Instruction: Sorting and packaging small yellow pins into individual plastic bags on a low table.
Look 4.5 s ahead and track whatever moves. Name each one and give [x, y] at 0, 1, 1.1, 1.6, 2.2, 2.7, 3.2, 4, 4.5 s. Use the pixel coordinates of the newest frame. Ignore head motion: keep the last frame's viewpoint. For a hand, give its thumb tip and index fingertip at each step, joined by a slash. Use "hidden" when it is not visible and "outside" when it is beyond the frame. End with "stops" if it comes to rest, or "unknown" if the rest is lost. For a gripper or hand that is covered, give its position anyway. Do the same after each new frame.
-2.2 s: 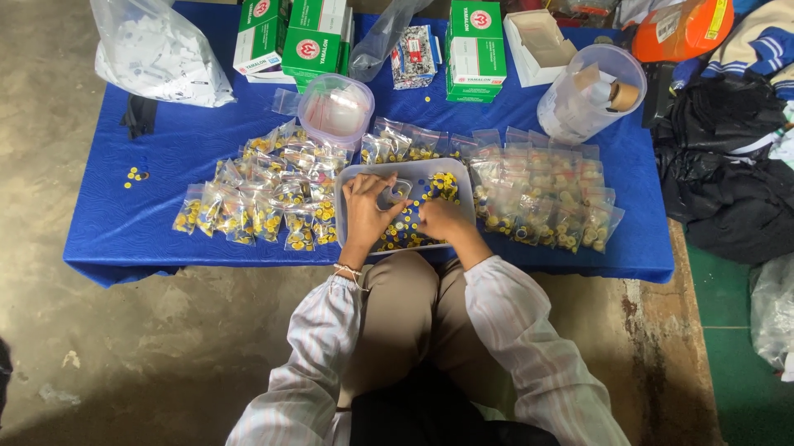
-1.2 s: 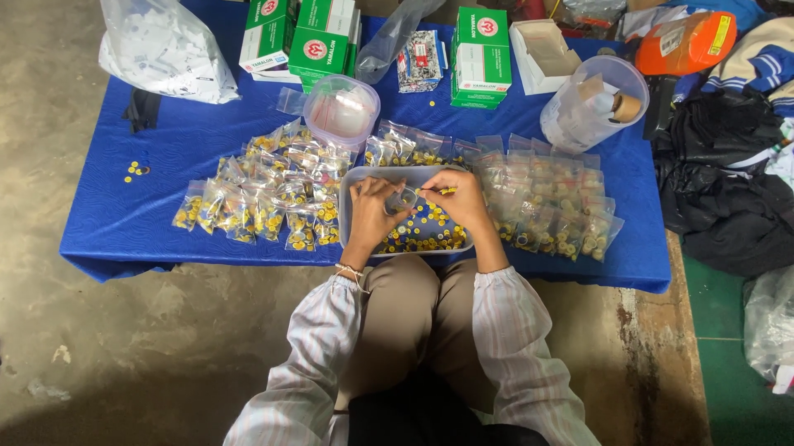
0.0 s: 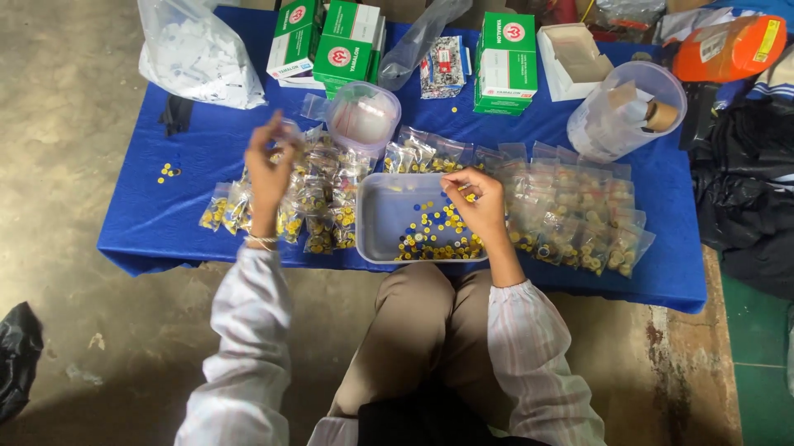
small clear plastic bag: hidden hidden hidden hidden [375, 109] [410, 189] [407, 206] stops
left hand: [297, 145]/[289, 122] [361, 120]/[361, 118] [360, 118]/[361, 118] [354, 112]/[358, 117] [374, 102]/[374, 94] [410, 180]/[404, 164] [414, 204]/[408, 184] [413, 200]/[407, 189] [415, 216]/[407, 202]
right hand: [444, 185]/[442, 176] [450, 183]/[447, 177] [450, 183]/[448, 176] [451, 184]/[448, 178] [452, 183]/[449, 177] [421, 208]/[421, 198] [411, 217]/[412, 211] [421, 205]/[417, 202] [419, 204]/[410, 201]

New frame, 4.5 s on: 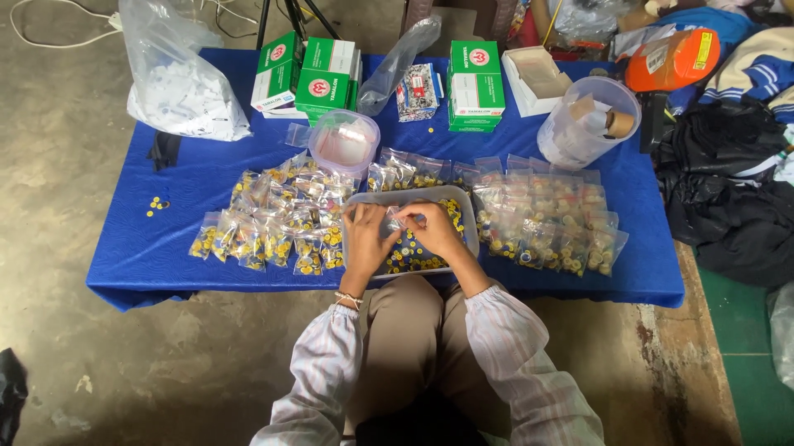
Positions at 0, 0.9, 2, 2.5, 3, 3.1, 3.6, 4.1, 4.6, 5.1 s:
pinch of yellow pins: hidden hidden hidden hidden hidden hidden [428, 215] [408, 218] [412, 220] hidden
right hand: [401, 219]/[392, 216] [426, 211]/[415, 210] [411, 215]/[412, 210] [443, 231]/[445, 220] [434, 263]/[437, 256] [435, 262]/[434, 259] [415, 220]/[412, 209] [404, 222]/[399, 212] [406, 226]/[402, 215] [423, 225]/[423, 223]

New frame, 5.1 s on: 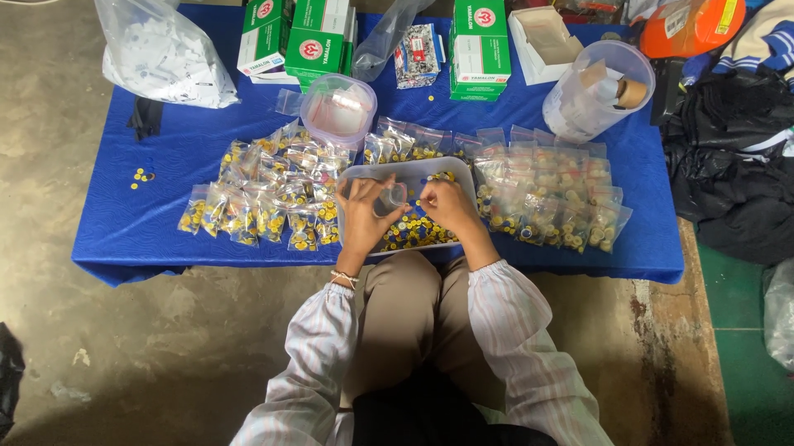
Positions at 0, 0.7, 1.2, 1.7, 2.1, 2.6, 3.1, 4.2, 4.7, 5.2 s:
small clear plastic bag: [392, 197] [386, 196] [393, 200] [393, 203] [392, 204] [394, 205] [371, 184] [381, 193] [392, 204] [391, 204]
pinch of yellow pins: hidden hidden [429, 201] [417, 195] [414, 197] [407, 201] hidden hidden hidden hidden
left hand: [405, 209]/[393, 180] [404, 203]/[386, 177] [405, 209]/[393, 184] [404, 213]/[397, 186] [406, 212]/[399, 187] [405, 213]/[399, 187] [391, 189]/[368, 168] [399, 201]/[383, 177] [405, 215]/[396, 191] [405, 214]/[394, 192]
right hand: [421, 201]/[421, 199] [413, 243]/[411, 244] [424, 210]/[419, 198] [408, 200]/[400, 193] [405, 202]/[402, 195] [408, 199]/[398, 194] [401, 212]/[403, 205] [407, 228]/[406, 221] [401, 189]/[397, 180] [399, 189]/[396, 183]

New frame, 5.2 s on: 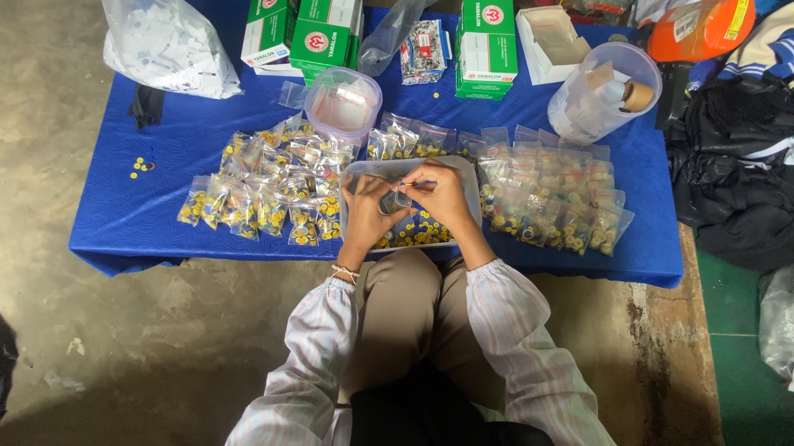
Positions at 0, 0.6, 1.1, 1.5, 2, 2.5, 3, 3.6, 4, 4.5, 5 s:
pinch of yellow pins: hidden hidden hidden hidden hidden hidden [431, 182] [418, 189] [420, 193] [415, 195] hidden
right hand: [403, 186]/[401, 180] [410, 181]/[407, 171] [426, 198]/[425, 195] [440, 196]/[443, 191] [424, 229]/[438, 226] [426, 236]/[419, 227] [420, 184]/[414, 172] [411, 192]/[401, 182] [409, 195]/[405, 192] [414, 195]/[402, 189] [405, 192]/[407, 185]

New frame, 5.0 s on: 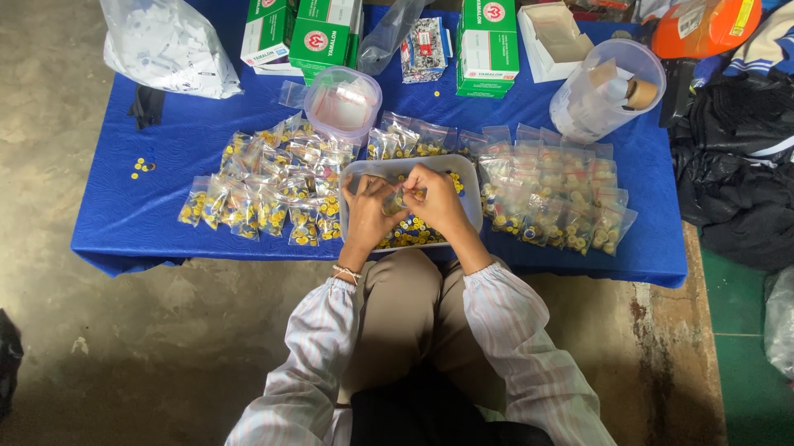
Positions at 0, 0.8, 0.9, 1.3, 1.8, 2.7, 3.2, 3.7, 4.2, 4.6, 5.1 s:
small clear plastic bag: [395, 202] [350, 177] [300, 159] [251, 119] hidden hidden hidden hidden hidden hidden hidden
small clear plastic bag: hidden hidden hidden hidden hidden hidden hidden [343, 101] [394, 133] [404, 153] [410, 172]
left hand: [405, 208]/[400, 187] [363, 177]/[355, 159] [321, 155]/[311, 141] [254, 120]/[260, 102] [310, 94]/[308, 73] [342, 105]/[343, 104] [347, 92]/[338, 89] [345, 100]/[339, 98] [383, 159]/[387, 133] [403, 173]/[388, 155] [422, 180]/[389, 162]
right hand: [405, 193]/[407, 186] [427, 165]/[435, 161] [426, 165]/[436, 160] [429, 159]/[436, 157] [442, 157]/[448, 154] [418, 203]/[423, 192] [487, 156]/[491, 151] [411, 206]/[414, 214] [431, 169]/[426, 169] [419, 177]/[412, 176] [427, 167]/[427, 174]

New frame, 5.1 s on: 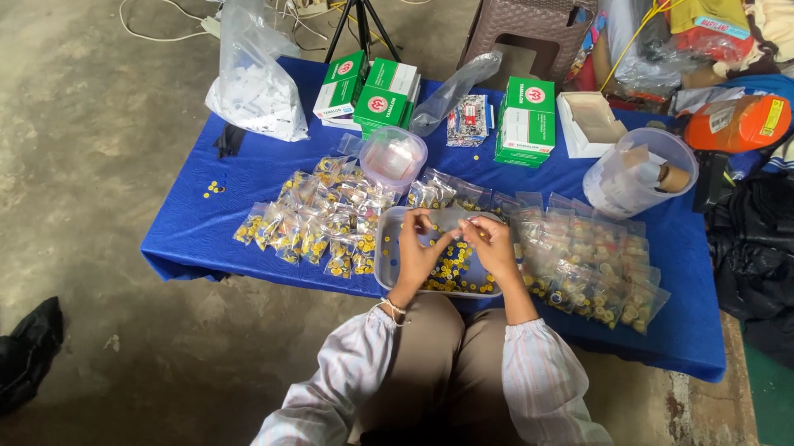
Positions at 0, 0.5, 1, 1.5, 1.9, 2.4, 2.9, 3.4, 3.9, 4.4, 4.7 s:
small clear plastic bag: [447, 224] [449, 235] [448, 234] [456, 228] [452, 230] [446, 232] [450, 233] [444, 237] [410, 228] [416, 228] [418, 229]
left hand: [457, 233]/[429, 213] [453, 268]/[453, 236] [453, 248]/[451, 226] [440, 234]/[440, 228] [432, 226]/[440, 205] [456, 244]/[449, 212] [461, 243]/[453, 224] [456, 242]/[445, 238] [431, 238]/[417, 209] stops
right hand: [463, 223]/[462, 229] [449, 243]/[452, 254] [451, 237]/[449, 240] [474, 227]/[470, 221] [473, 228]/[471, 221] [459, 234]/[458, 229] [458, 237]/[454, 228] [443, 246]/[451, 234] [444, 262]/[456, 260] [438, 288]/[435, 280] [446, 276]/[443, 265]

